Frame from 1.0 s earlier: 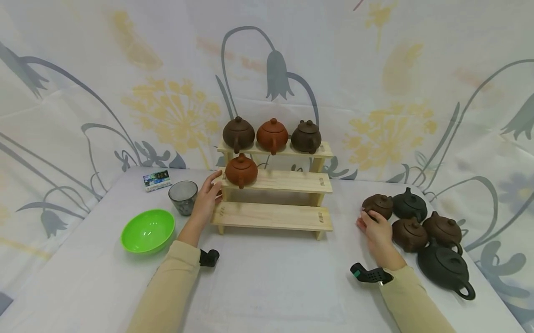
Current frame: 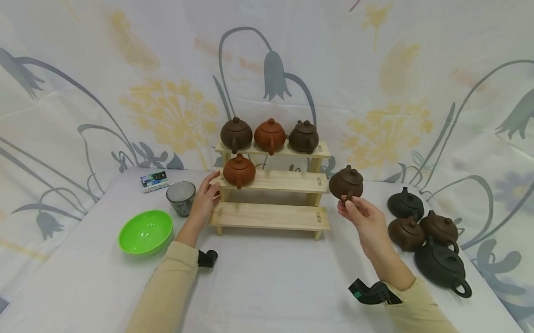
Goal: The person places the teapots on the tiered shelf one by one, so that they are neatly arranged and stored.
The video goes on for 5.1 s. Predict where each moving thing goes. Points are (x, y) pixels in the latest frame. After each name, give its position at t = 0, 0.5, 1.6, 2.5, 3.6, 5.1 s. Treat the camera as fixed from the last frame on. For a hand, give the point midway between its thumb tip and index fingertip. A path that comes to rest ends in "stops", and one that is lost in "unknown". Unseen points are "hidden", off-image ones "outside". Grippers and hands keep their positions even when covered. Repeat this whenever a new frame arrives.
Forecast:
dark brown clay teapot: (346, 184) (317, 181) (273, 175) stops
right hand: (345, 199) (319, 198) (276, 190) (295, 191) (364, 219) (401, 246)

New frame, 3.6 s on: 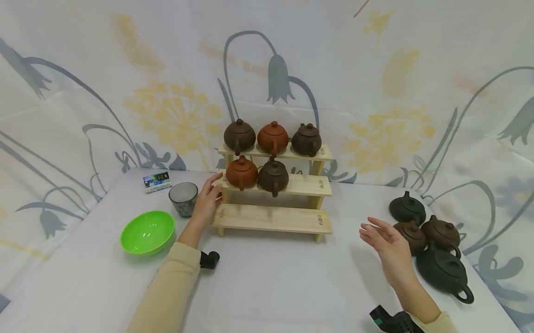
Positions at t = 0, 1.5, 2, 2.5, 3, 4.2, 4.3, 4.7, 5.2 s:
brown clay teapot: (411, 237) (407, 237) (401, 236) (385, 218) (357, 198) (307, 180) stops
right hand: (366, 222) (403, 250) (390, 241) (377, 231) (357, 219) (312, 195) (312, 194) (314, 194) (344, 204)

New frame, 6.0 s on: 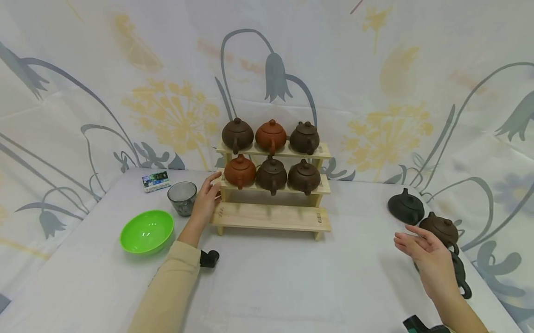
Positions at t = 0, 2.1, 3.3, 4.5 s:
wide black clay teapot: (455, 268) (408, 255) (301, 232) (244, 212)
right hand: (404, 230) (423, 274) (319, 248) (249, 228)

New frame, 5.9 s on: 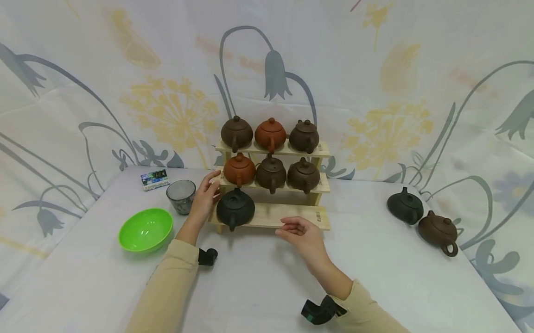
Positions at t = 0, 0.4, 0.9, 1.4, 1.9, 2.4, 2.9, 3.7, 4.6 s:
black clay teapot: (406, 206) (406, 206) (406, 206) (406, 206) (406, 206) (403, 207) (397, 210) (358, 213) (305, 223)
right hand: (281, 226) (313, 229) (357, 227) (386, 223) (409, 220) (401, 222) (393, 223) (364, 231) (315, 246)

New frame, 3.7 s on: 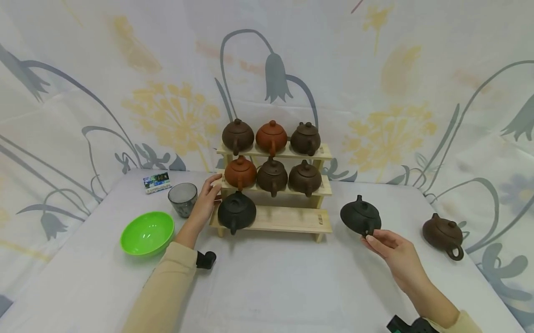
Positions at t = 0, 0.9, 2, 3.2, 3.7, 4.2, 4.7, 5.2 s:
black clay teapot: (360, 216) (306, 226) (275, 213) stops
right hand: (366, 234) (317, 249) (278, 237) (336, 235) (374, 236) (408, 238) (448, 244) (453, 250)

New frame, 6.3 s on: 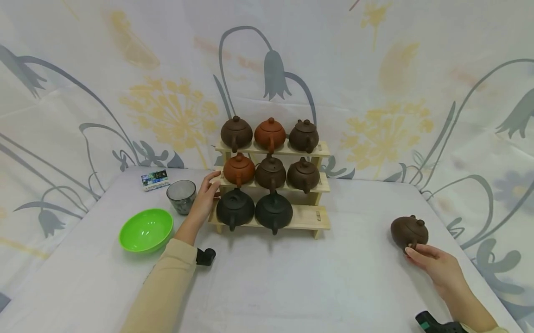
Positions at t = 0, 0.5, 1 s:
round brown clay teapot: (410, 232) (375, 226) (343, 223)
right hand: (406, 248) (378, 246) (349, 246)

